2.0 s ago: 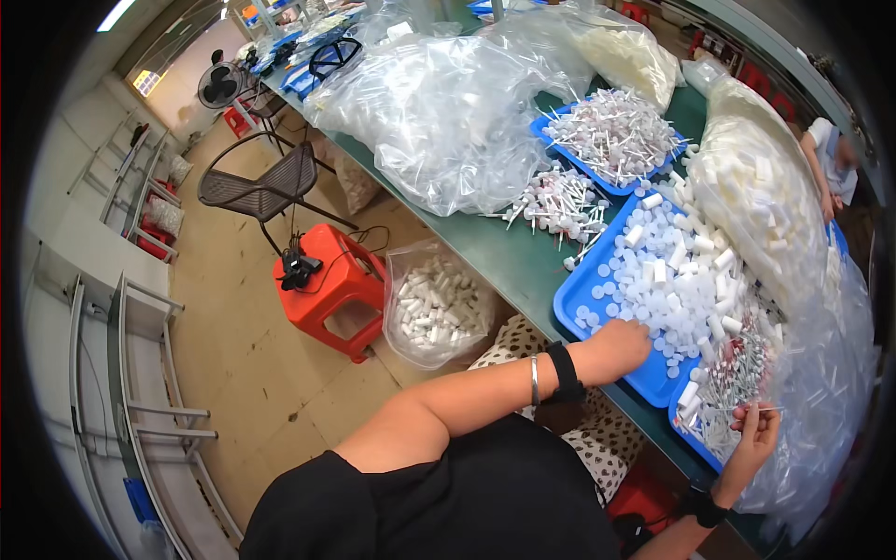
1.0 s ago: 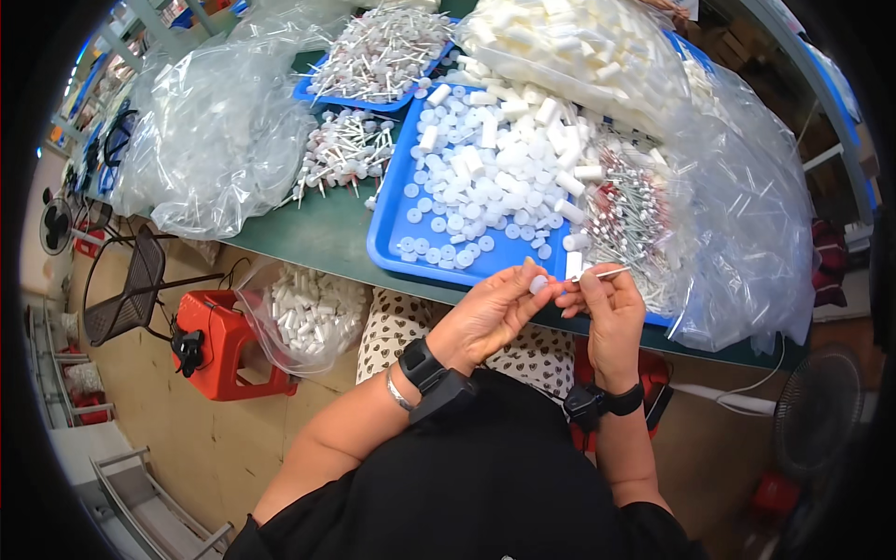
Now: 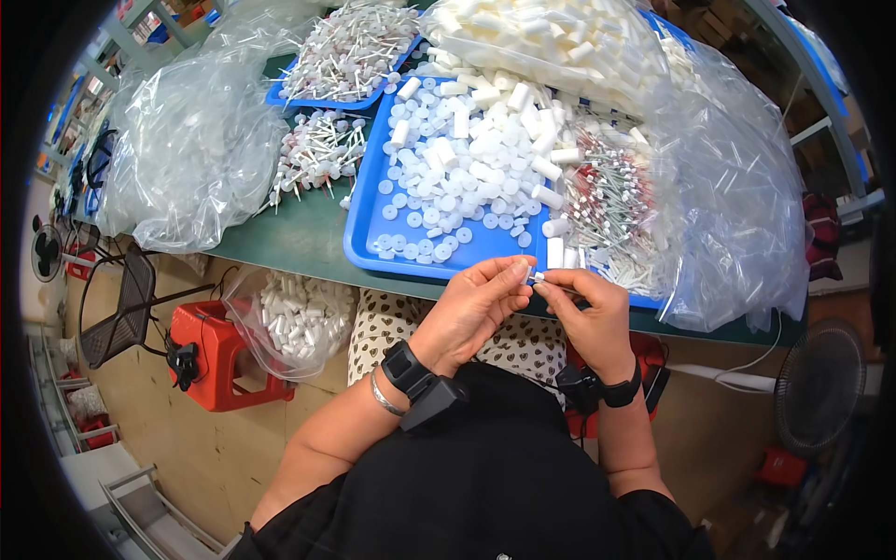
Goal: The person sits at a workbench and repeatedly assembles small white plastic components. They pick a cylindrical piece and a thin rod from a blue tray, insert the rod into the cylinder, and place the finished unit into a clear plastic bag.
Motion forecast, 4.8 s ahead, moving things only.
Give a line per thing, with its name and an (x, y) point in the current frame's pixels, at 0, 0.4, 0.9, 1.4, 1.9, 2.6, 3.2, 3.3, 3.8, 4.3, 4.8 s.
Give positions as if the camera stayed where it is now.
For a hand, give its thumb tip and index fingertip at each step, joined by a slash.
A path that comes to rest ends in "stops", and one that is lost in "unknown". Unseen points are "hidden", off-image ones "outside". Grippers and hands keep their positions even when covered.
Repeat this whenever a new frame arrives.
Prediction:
translucent round plastic cap: (531, 276) (533, 276) (499, 251) (504, 251) (510, 248) (507, 250) (524, 267) (523, 267) hidden hidden hidden
thin white rod with red tip: (549, 281) (540, 279) (520, 273) (529, 262) (534, 258) (532, 260) (536, 274) (531, 274) hidden hidden hidden
left hand: (517, 264)/(532, 262) (522, 271)/(541, 274) (483, 238)/(504, 247) (492, 240)/(510, 243) (499, 240)/(517, 238) (498, 241)/(512, 240) (514, 263)/(528, 259) (514, 264)/(527, 259) (316, 160)/(321, 152) (466, 255)/(467, 236) (453, 254)/(451, 244)
right hand: (547, 285)/(550, 278) (543, 288)/(546, 280) (615, 274)/(617, 272) (609, 268)/(612, 261) (573, 274)/(575, 258) (563, 280)/(567, 266) (540, 285)/(539, 281) (535, 288)/(539, 283) (615, 257)/(616, 245) (562, 272)/(572, 272) (620, 248)/(617, 242)

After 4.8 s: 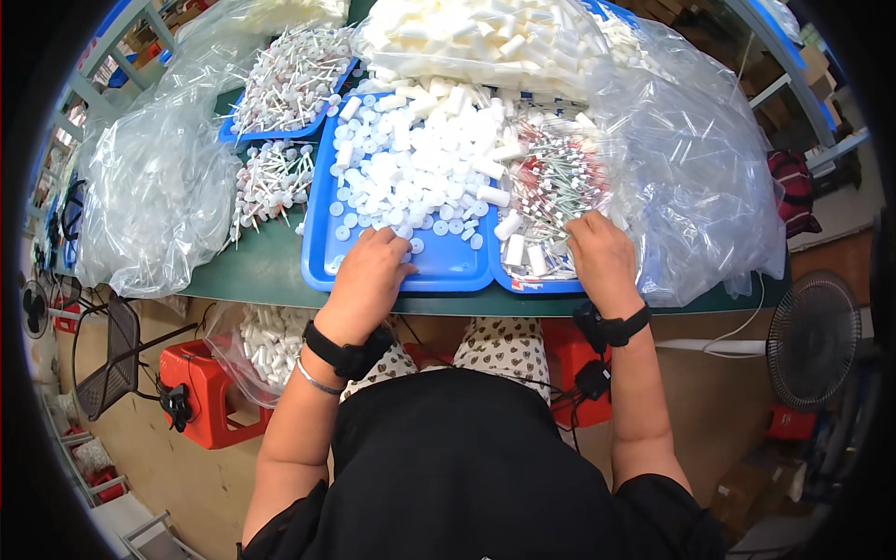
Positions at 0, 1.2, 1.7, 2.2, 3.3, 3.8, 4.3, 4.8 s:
translucent round plastic cap: hidden (470, 273) (471, 274) (481, 280) (445, 258) (469, 260) (468, 262) (477, 272)
thin white rod with red tip: hidden (525, 281) (524, 284) (509, 290) (468, 279) (495, 272) (497, 274) (493, 280)
left hand: (409, 266)/(407, 256) (455, 260)/(479, 259) (458, 262)/(477, 259) (468, 269)/(487, 265) (427, 247)/(452, 251) (455, 252)/(476, 250) (456, 256)/(473, 248) (468, 270)/(482, 255)
right hand: (578, 235)/(575, 230) (523, 285)/(522, 279) (519, 288)/(519, 281) (506, 291)/(508, 284) (606, 269)/(602, 263) (559, 281)/(561, 277) (536, 291)/(540, 288) (509, 278)/(495, 303)

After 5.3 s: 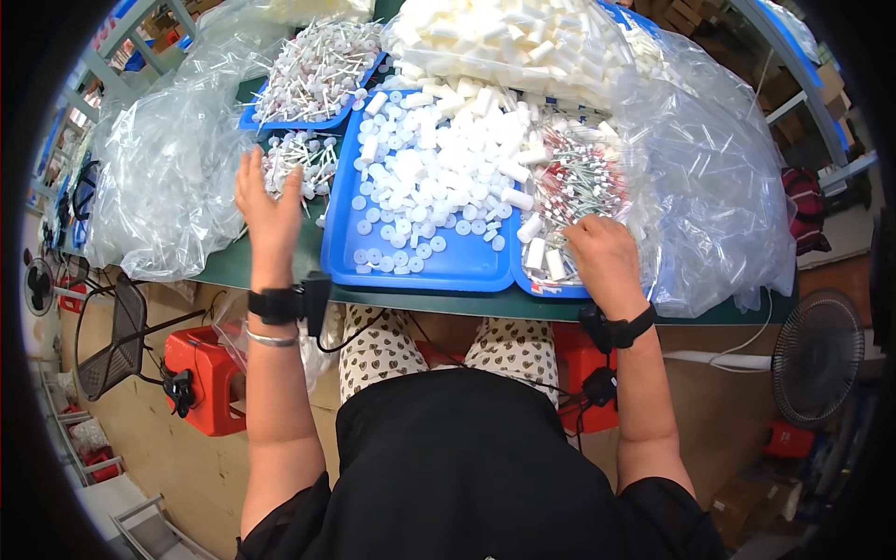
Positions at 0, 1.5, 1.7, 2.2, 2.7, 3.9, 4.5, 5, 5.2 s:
translucent round plastic cap: hidden (500, 267) (497, 267) (506, 278) (507, 278) (481, 257) (491, 265) (503, 275) (496, 274)
thin white rod with red tip: hidden (558, 259) (557, 264) (532, 284) (514, 282) (508, 266) (512, 275) (512, 281) (501, 278)
left hand: (297, 171)/(270, 154) (482, 258)/(503, 259) (478, 258)/(499, 258) (492, 268)/(504, 264) (493, 274)/(510, 274) (468, 248)/(485, 243) (480, 259)/(495, 253) (490, 269)/(506, 267) (486, 268)/(499, 266)
right hand: (581, 242)/(575, 237) (561, 263)/(551, 254) (556, 268)/(548, 258) (529, 290)/(529, 280) (521, 286)/(512, 292) (539, 290)/(543, 282) (532, 284)/(535, 279) (511, 290)/(513, 289) (502, 289)/(506, 287)

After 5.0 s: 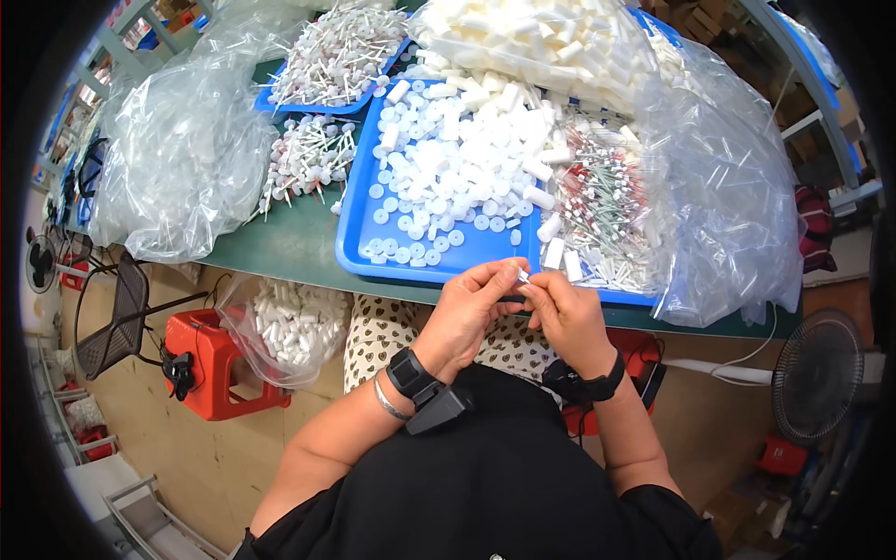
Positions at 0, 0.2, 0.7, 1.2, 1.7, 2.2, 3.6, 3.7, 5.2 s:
translucent round plastic cap: hidden hidden hidden hidden (461, 246) (494, 270) (521, 279) (520, 278) (513, 268)
thin white rod with red tip: hidden hidden hidden (616, 256) (549, 271) (539, 275) (529, 283) stops
left hand: (508, 266)/(522, 265) (504, 265)/(515, 264) (302, 144)/(277, 132) (446, 240)/(449, 228) (463, 233)/(468, 232) (482, 254)/(500, 260) (509, 267)/(525, 274) (509, 265)/(525, 272) (499, 258)/(513, 259)
right hand: (527, 289)/(529, 288) (518, 287)/(522, 285) (600, 246)/(605, 244) (617, 260)/(622, 254) (559, 278)/(561, 273) (551, 284)/(557, 279) (533, 290)/(524, 298) (534, 291)/(524, 299) (542, 287)/(546, 281)

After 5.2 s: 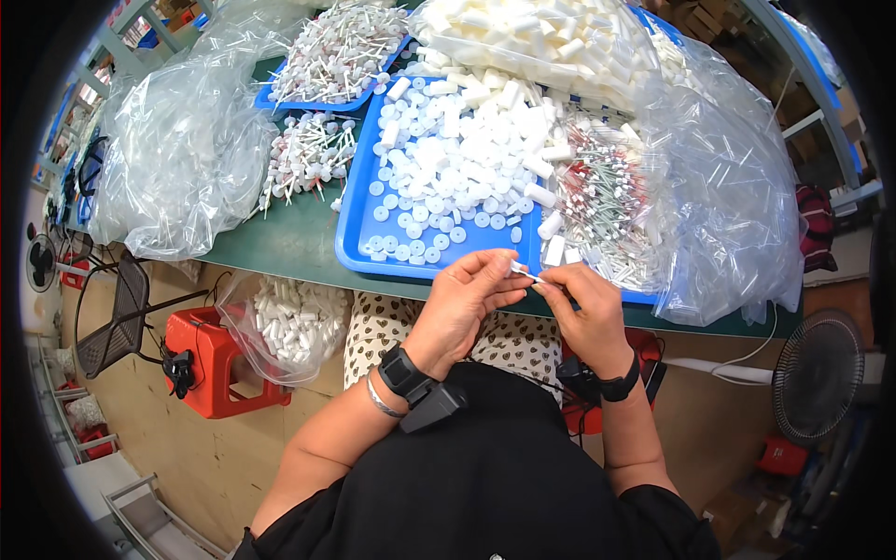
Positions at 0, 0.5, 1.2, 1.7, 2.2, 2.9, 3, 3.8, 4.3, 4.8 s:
translucent round plastic cap: hidden hidden hidden hidden (501, 253) (503, 256) (500, 255) (522, 275) (512, 254) (522, 243)
thin white rod with red tip: hidden hidden hidden (626, 224) (542, 267) (532, 276) (532, 276) (528, 279) (529, 270) (544, 253)
left hand: (500, 256)/(514, 256) (399, 194)/(411, 191) (461, 243)/(467, 227) (477, 232)/(478, 219) (486, 248)/(505, 251) (484, 244)/(509, 255) (488, 248)/(507, 255) (512, 274)/(530, 278) (497, 246)/(516, 246) (511, 231)/(526, 236)
right hand: (543, 285)/(548, 279) (585, 245)/(585, 237) (613, 230)/(616, 229) (620, 235)/(622, 221) (536, 276)/(538, 264) (539, 287)/(550, 287) (539, 287)/(550, 286) (532, 282)/(528, 290) (617, 269)/(620, 264) (612, 257)/(613, 255)

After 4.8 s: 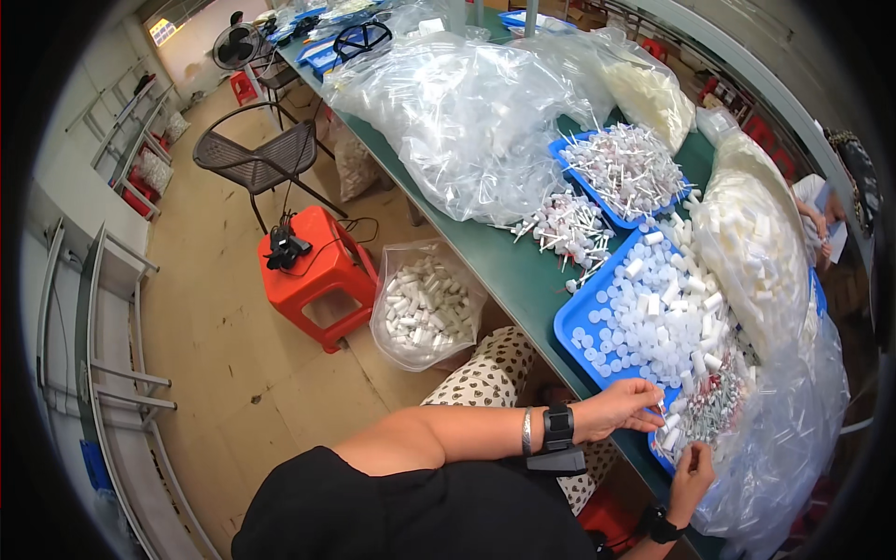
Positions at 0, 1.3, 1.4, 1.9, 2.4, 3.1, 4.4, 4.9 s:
left hand: (661, 391)/(662, 400) (661, 409)/(661, 411) (658, 387)/(658, 386) (616, 273)/(609, 243) (600, 313)/(605, 299) (626, 361)/(640, 349) (641, 397)/(646, 400) (641, 414)/(645, 416)
right hand: (689, 450)/(690, 449) (656, 428)/(653, 423) (656, 425)/(656, 415) (706, 451)/(709, 447) (690, 450)/(693, 447) (689, 439)/(690, 437) (657, 444)/(662, 446) (653, 440)/(656, 442)

